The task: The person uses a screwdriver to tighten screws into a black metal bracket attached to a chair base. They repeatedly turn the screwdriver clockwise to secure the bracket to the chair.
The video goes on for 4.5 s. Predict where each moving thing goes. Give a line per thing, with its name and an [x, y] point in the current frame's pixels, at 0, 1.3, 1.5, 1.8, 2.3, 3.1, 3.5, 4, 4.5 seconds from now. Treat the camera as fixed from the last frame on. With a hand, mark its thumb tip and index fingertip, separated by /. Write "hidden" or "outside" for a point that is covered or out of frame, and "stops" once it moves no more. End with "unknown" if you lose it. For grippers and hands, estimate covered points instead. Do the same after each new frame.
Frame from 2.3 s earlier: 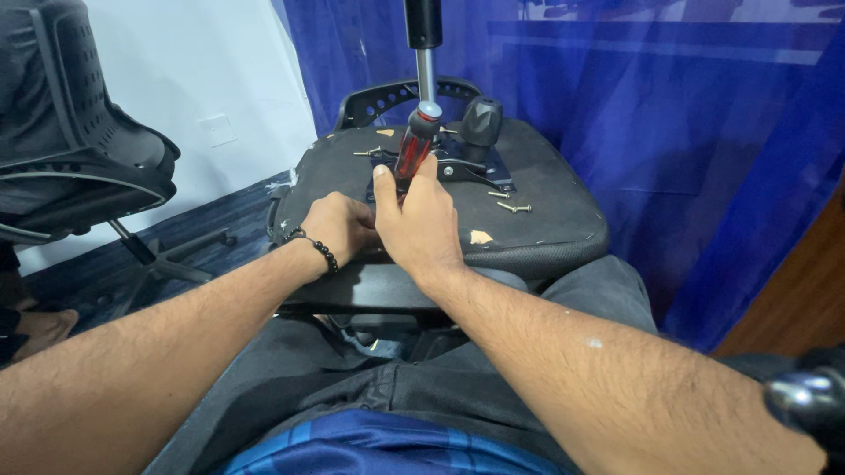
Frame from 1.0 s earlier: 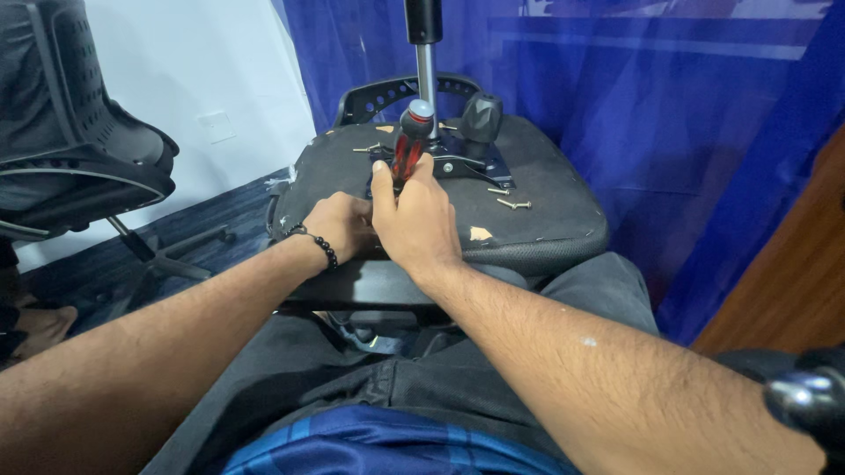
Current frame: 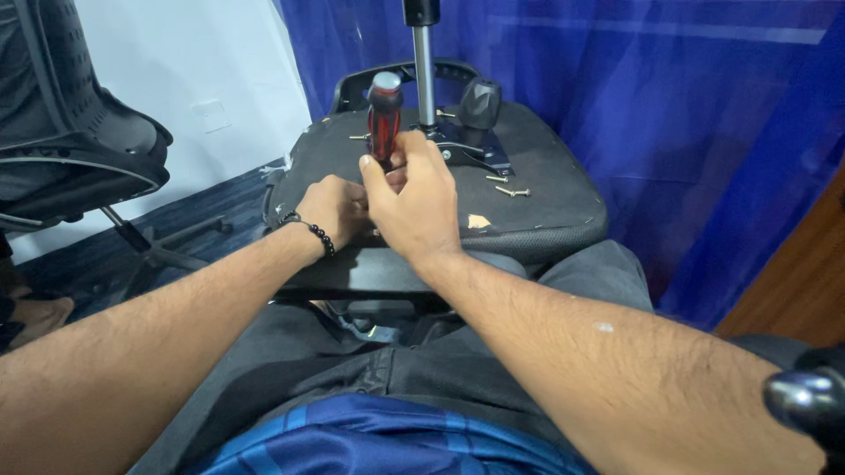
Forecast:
red and black screwdriver: [383, 135] [391, 151] [388, 150] [385, 135] [383, 137] [347, 158] [351, 148] [381, 135] [376, 139]
right hand: [367, 164]/[388, 153] [372, 171]/[388, 142] [365, 170]/[389, 140] [364, 165]/[397, 149] [373, 172]/[398, 127] [345, 186]/[354, 155] [352, 180]/[370, 158] [372, 164]/[388, 142] [361, 162]/[381, 152]

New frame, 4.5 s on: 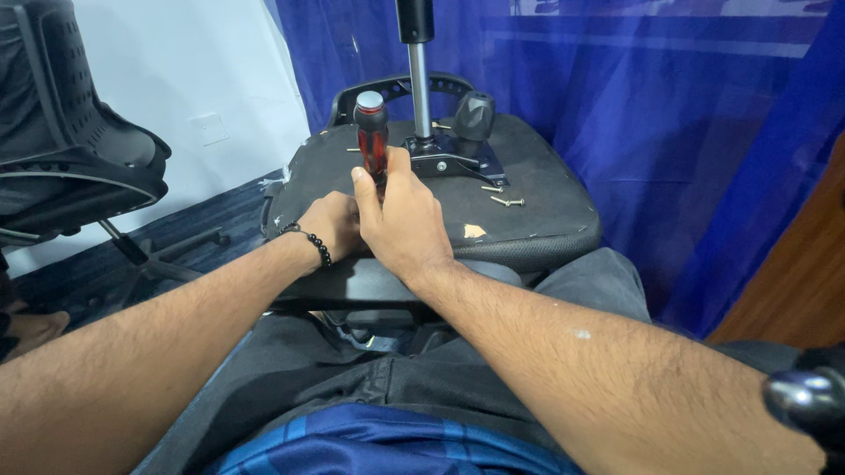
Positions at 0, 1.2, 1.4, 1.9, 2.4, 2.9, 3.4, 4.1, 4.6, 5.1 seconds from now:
red and black screwdriver: [374, 150] [370, 149] [370, 149] [370, 148] [369, 151] [374, 141] [343, 156] [345, 149] [370, 145] [383, 144]
right hand: [358, 173]/[378, 163] [354, 172]/[375, 168] [354, 173]/[376, 170] [354, 175]/[374, 160] [355, 176]/[376, 168] [367, 172]/[380, 149] [344, 190]/[352, 154] [349, 183]/[363, 143] [349, 178]/[375, 171] [363, 177]/[381, 167]

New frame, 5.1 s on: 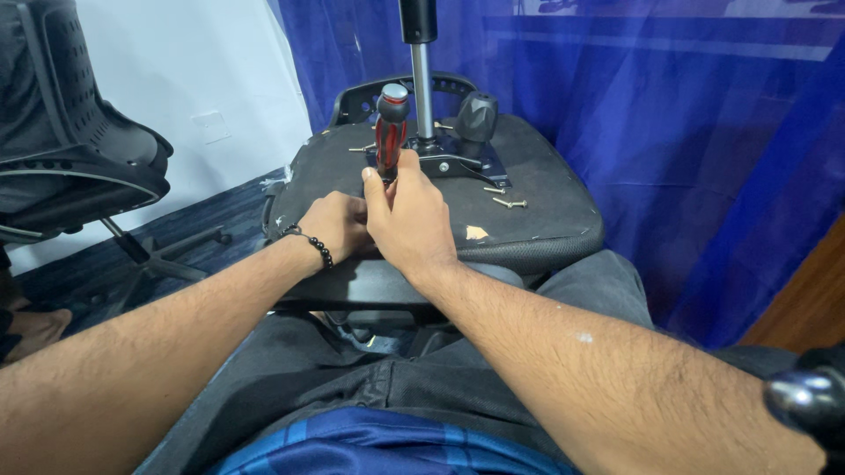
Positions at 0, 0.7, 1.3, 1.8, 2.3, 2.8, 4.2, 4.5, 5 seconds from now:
red and black screwdriver: [388, 145] [380, 138] [387, 138] [374, 143] [374, 146] [367, 149] [377, 147] [370, 153] [390, 161]
right hand: [368, 177]/[386, 168] [373, 179]/[390, 152] [379, 175]/[394, 146] [364, 181]/[382, 148] [363, 181]/[381, 151] [355, 179]/[375, 151] [372, 193]/[397, 149] [369, 197]/[389, 146] [382, 196]/[403, 145]

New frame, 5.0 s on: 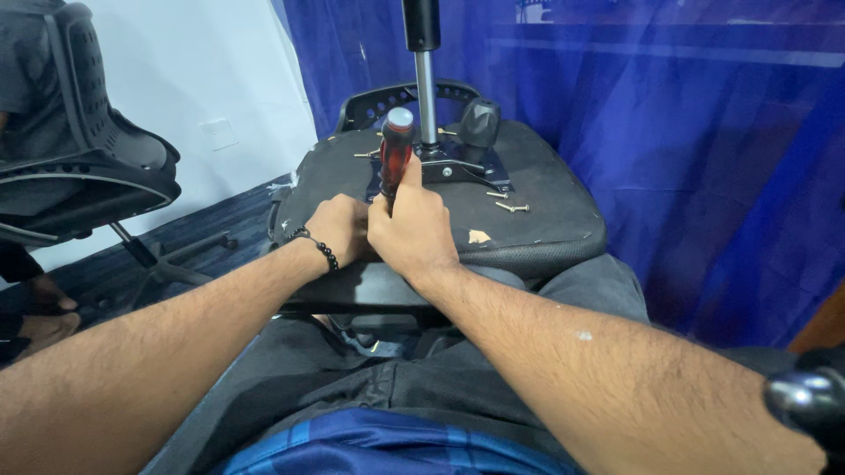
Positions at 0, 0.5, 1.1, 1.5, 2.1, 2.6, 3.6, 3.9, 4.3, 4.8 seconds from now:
red and black screwdriver: [392, 166] [395, 153] [404, 151] [411, 157] [404, 159] [392, 148] [358, 152] [345, 154] [355, 161] [381, 141]
left hand: [381, 243]/[377, 229] [385, 239]/[376, 230] [379, 237]/[379, 229] [380, 239]/[377, 235] [378, 240]/[380, 233] [375, 233]/[375, 223] [371, 222]/[369, 219] [371, 223]/[365, 222] [376, 235]/[373, 229] [377, 239]/[378, 223]
right hand: [384, 201]/[405, 151] [379, 190]/[400, 170] [382, 192]/[404, 168] [388, 191]/[410, 170] [387, 196]/[407, 172] [375, 193]/[393, 180] [373, 207]/[380, 150] [361, 207]/[364, 162] [363, 204]/[365, 154] [375, 198]/[391, 160]

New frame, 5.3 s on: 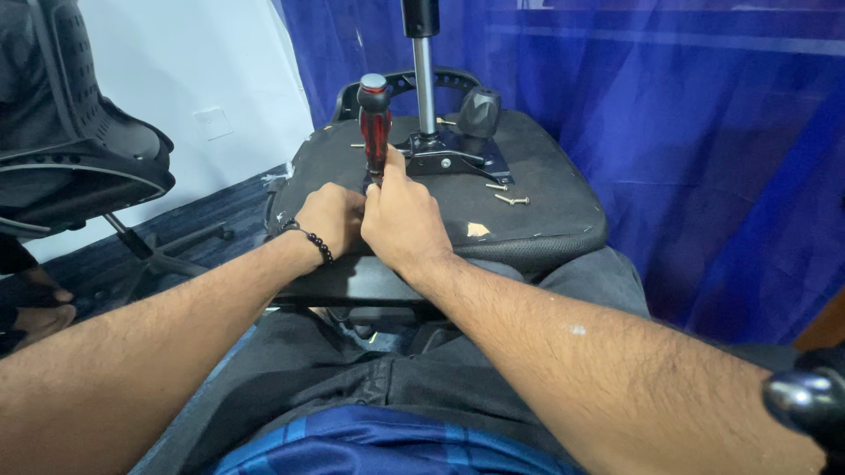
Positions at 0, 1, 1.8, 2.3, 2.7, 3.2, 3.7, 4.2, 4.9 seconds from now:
red and black screwdriver: [375, 140] [400, 132] [370, 153] [365, 143] [386, 128] [382, 144] [386, 143] [391, 139] [376, 142]
left hand: [369, 219]/[368, 214] [376, 235]/[376, 219] stops
right hand: [373, 191]/[388, 144] [385, 183]/[403, 146] [370, 192]/[378, 174] [369, 187]/[374, 150] [379, 181]/[391, 142] [376, 186]/[392, 142] [372, 186]/[393, 137] [377, 186]/[398, 146] [373, 187]/[382, 152]

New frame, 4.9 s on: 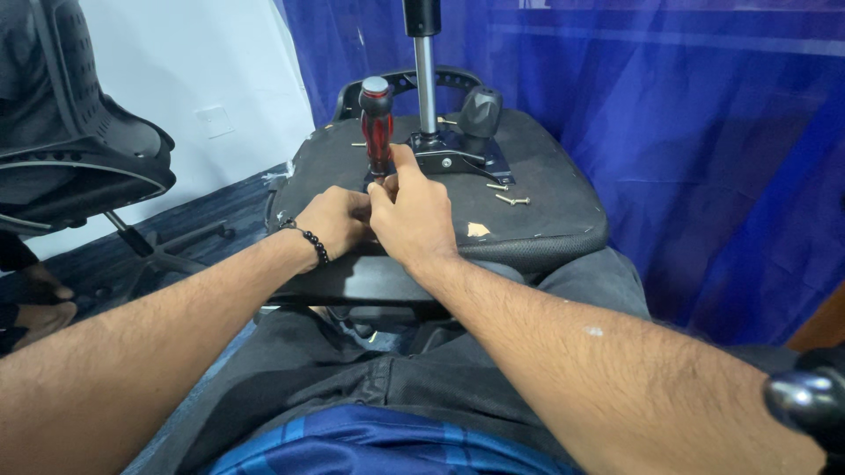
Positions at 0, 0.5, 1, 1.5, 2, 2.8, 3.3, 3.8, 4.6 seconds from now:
red and black screwdriver: [378, 142] [379, 141] [355, 153] [387, 142] [383, 143] [389, 155] [415, 166] [410, 157] [419, 147]
right hand: [374, 188]/[384, 153] [372, 186]/[385, 167] [368, 195]/[388, 164] [380, 187]/[392, 160] [379, 188]/[389, 171] [381, 186]/[390, 167] [398, 191]/[417, 172] [386, 192]/[407, 181] [392, 180]/[417, 164]

